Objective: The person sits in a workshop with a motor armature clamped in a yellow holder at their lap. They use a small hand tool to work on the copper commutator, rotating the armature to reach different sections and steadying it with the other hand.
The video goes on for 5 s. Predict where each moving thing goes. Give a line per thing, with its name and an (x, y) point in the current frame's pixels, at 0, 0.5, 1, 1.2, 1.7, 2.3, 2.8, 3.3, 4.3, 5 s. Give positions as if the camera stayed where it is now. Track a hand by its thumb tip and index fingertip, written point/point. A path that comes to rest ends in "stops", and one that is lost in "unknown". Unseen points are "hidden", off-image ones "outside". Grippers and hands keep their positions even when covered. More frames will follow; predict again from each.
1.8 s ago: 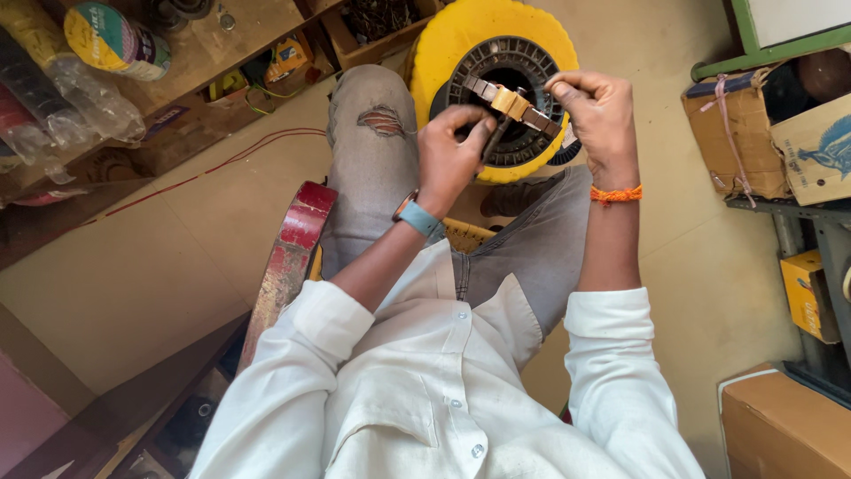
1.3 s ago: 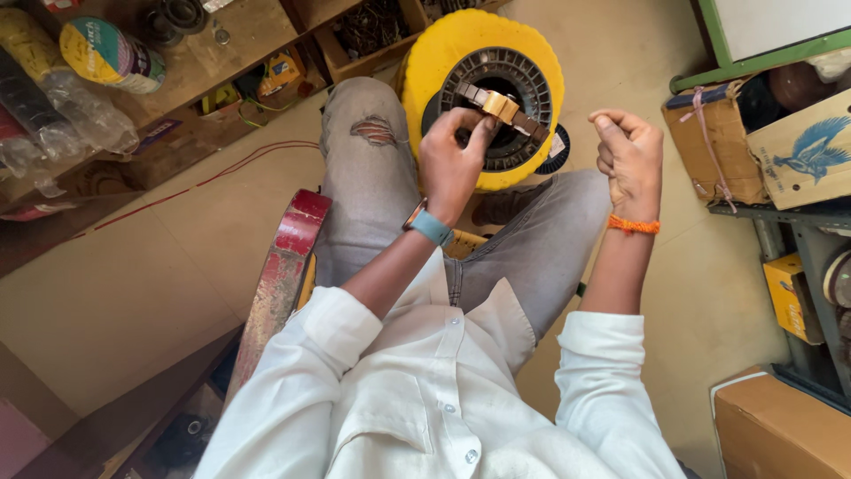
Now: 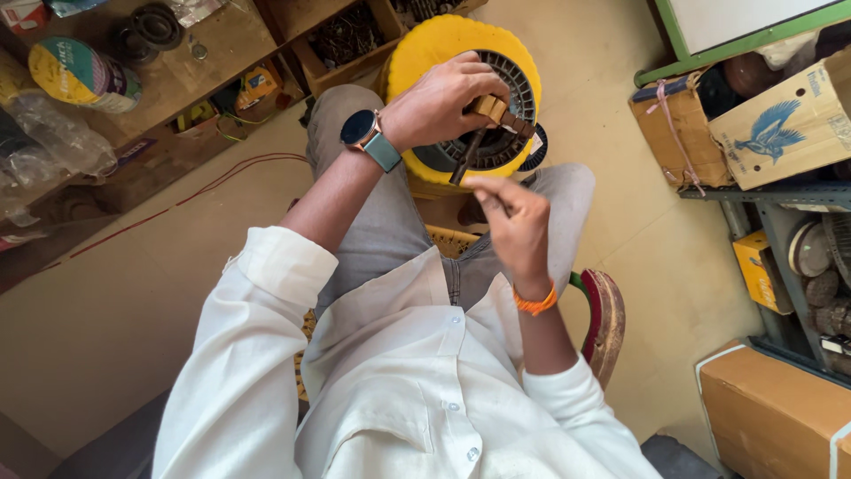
thin copper wire: hidden hidden hidden hidden hidden (487, 98) (528, 110) hidden hidden hidden
left hand: (488, 128)/(502, 99) (481, 132)/(506, 95) (460, 123)/(481, 94) (454, 123)/(474, 97) (454, 199)/(481, 184) (464, 141)/(470, 136) (475, 125)/(470, 126) (462, 126)/(438, 117) (476, 137)/(491, 108) (460, 171)/(464, 173)
right hand: (477, 187)/(469, 178) (477, 209)/(464, 190) (512, 191)/(506, 180) (497, 162)/(489, 152) (482, 220)/(480, 212) (504, 74)/(499, 77) (558, 101)/(551, 106) (605, 102)/(598, 109) (474, 194)/(469, 189) (499, 174)/(492, 172)

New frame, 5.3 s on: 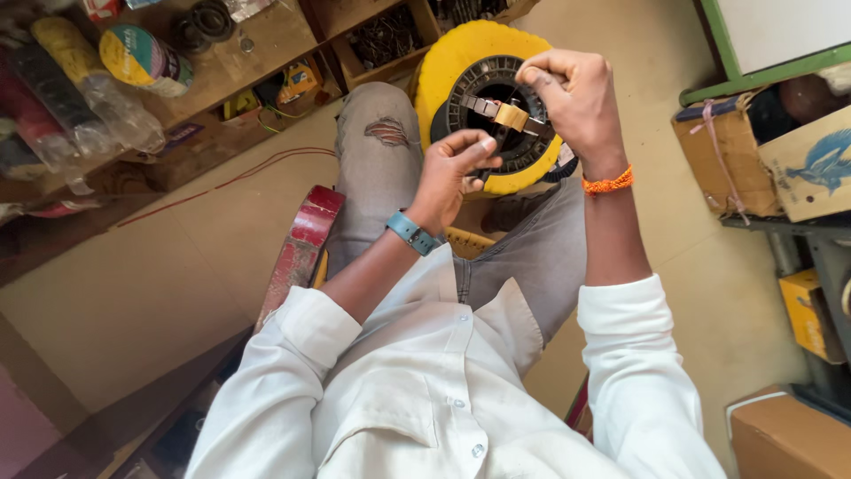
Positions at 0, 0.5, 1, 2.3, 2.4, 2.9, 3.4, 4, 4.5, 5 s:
thin copper wire: (508, 101) (557, 111) (581, 134) hidden hidden hidden hidden (556, 110) (570, 129) hidden
left hand: (488, 142)/(490, 140) (497, 128)/(489, 127) (507, 140)/(525, 113) (503, 135)/(515, 108) (501, 134)/(515, 106) (496, 203)/(513, 174) (482, 137)/(483, 139) (500, 134)/(475, 138) (489, 129)/(464, 140) (501, 152)/(523, 102)
right hand: (529, 71)/(524, 76) (589, 104)/(581, 108) (632, 131)/(621, 140) (477, 187)/(471, 179) (474, 188)/(467, 179) (497, 255)/(487, 245) (528, 67)/(520, 63) (592, 105)/(585, 106) (609, 133)/(600, 135) (632, 149)/(623, 151)

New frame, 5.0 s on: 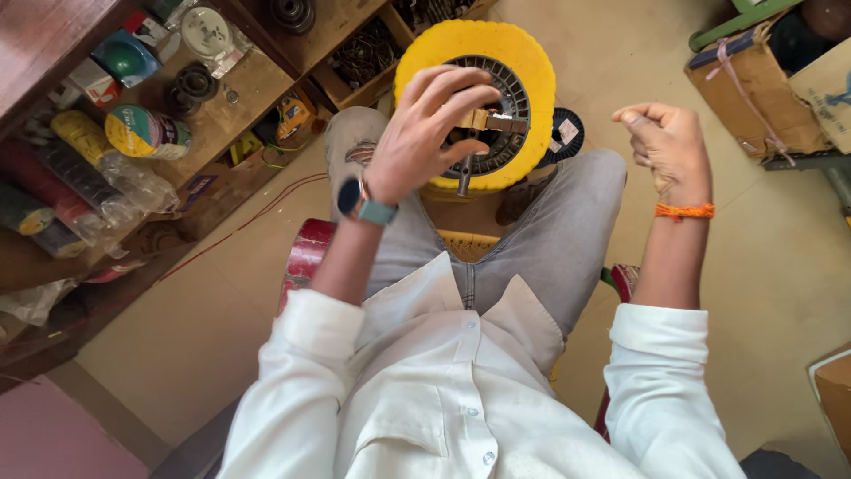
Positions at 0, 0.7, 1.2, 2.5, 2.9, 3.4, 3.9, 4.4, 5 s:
motor armature with shaft and tan slot guides: (475, 121) (474, 119) (472, 121) (464, 160) (465, 152) (468, 156) (465, 154) (466, 162) (464, 168)
thin copper wire: hidden hidden hidden (494, 156) (516, 165) (519, 167) (505, 202) (520, 173) (516, 181)
left hand: (480, 152)/(488, 100) (483, 134)/(490, 104) (472, 141)/(483, 108) (444, 185)/(467, 160) (443, 173)/(467, 149) (445, 178)/(469, 151) (439, 176)/(469, 151) (437, 182)/(470, 159) (430, 188)/(465, 164)
right hand: (626, 117)/(619, 120) (618, 24)/(605, 40) (648, 160)/(640, 150) (509, 140)/(503, 155) (539, 153)/(531, 166) (542, 151)/(536, 162) (528, 208)/(523, 215) (554, 164)/(547, 175) (545, 182)/(538, 185)

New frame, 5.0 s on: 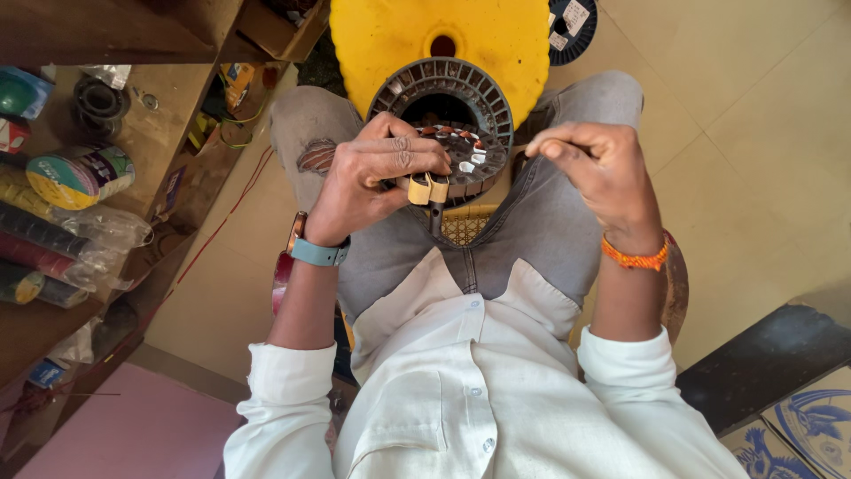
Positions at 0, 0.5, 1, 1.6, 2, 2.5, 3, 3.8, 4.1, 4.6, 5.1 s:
motor armature with shaft and tan slot guides: (439, 168) (440, 164) (447, 155) (453, 113) (455, 106) (455, 106) (455, 102) (445, 128) (451, 126) (460, 127) (456, 120)
thin copper wire: (508, 149) (517, 156) (434, 213) hidden hidden hidden (543, 61) (596, 106) (480, 206) hidden hidden
left hand: (405, 188)/(440, 162) (407, 187)/(443, 157) (435, 172)/(453, 145) (458, 132)/(466, 100) (450, 190)/(458, 180) (450, 123)/(451, 115) (455, 113)/(424, 130) (455, 136)/(465, 104) (469, 136)/(467, 100) (474, 134)/(474, 104) (477, 131)/(467, 98)
right hand: (543, 147)/(535, 149) (568, 154)/(557, 156) (443, 246)/(439, 236) (459, 214)/(452, 205) (468, 207)/(471, 208) (514, 23)/(509, 35) (582, 42)/(577, 59) (694, 91)/(673, 106) (517, 209)/(514, 210) (456, 250)/(452, 243) (420, 258)/(411, 250)

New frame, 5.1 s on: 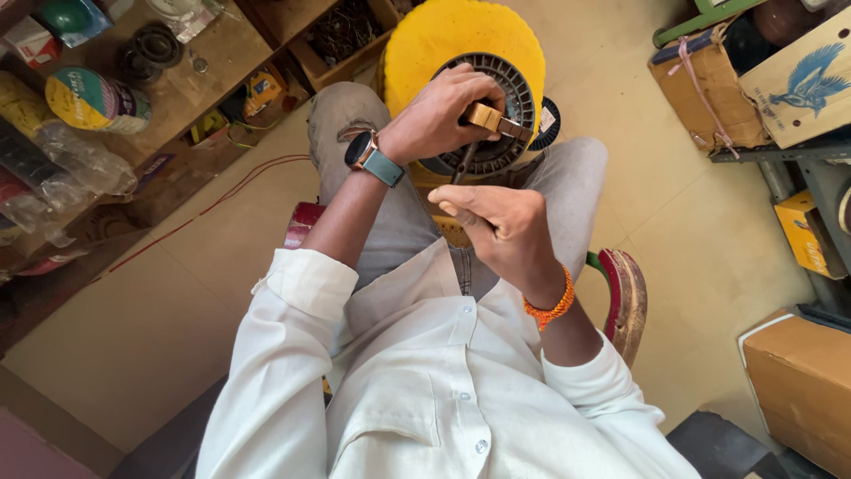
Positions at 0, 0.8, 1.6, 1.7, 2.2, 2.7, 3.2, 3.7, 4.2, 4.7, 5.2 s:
thin copper wire: hidden hidden hidden hidden hidden hidden hidden hidden hidden (505, 99) (531, 109)
left hand: (494, 139)/(495, 107) (481, 140)/(491, 111) (491, 144)/(499, 111) (488, 143)/(495, 114) (490, 145)/(491, 112) (490, 142)/(497, 110) (483, 145)/(492, 116) (460, 136)/(500, 92) (451, 150)/(454, 148) (459, 134)/(464, 132) (464, 131)/(463, 130)
right hand: (448, 207)/(442, 197) (513, 156)/(493, 149) (526, 131)/(515, 148) (510, 146)/(505, 162) (518, 122)/(504, 143) (489, 155)/(484, 163) (479, 170)/(477, 170) (474, 191)/(470, 184) (488, 97)/(489, 101) (528, 77)/(524, 92) (559, 99)/(553, 109)

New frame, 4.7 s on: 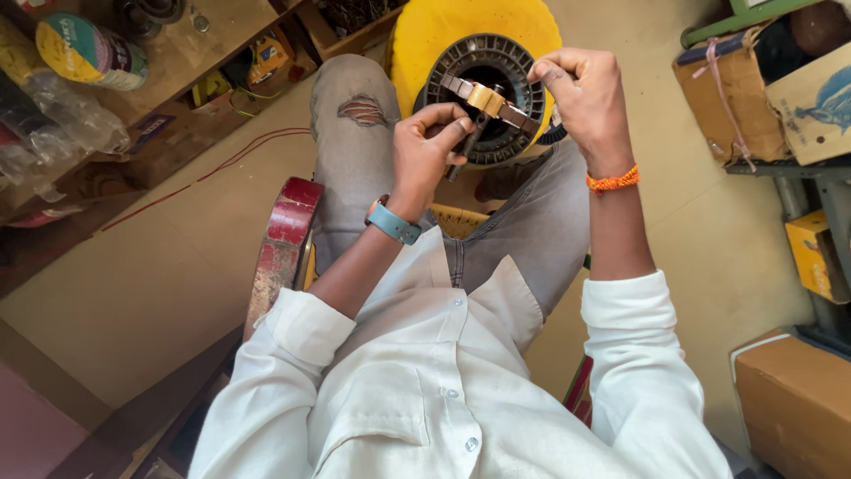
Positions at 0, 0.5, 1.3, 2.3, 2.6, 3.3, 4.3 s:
thin copper wire: (516, 88) (543, 101) hidden hidden hidden hidden hidden
left hand: (465, 120)/(470, 119) (470, 118)/(470, 116) (467, 125)/(491, 101) (466, 133)/(505, 70) (471, 141)/(509, 94) (474, 129)/(512, 79) (453, 125)/(464, 125)
right hand: (542, 66)/(536, 82) (573, 93)/(566, 103) (520, 120)/(507, 94) (495, 127)/(489, 130) (482, 142)/(477, 144) (465, 141)/(463, 137) (490, 76)/(490, 72)

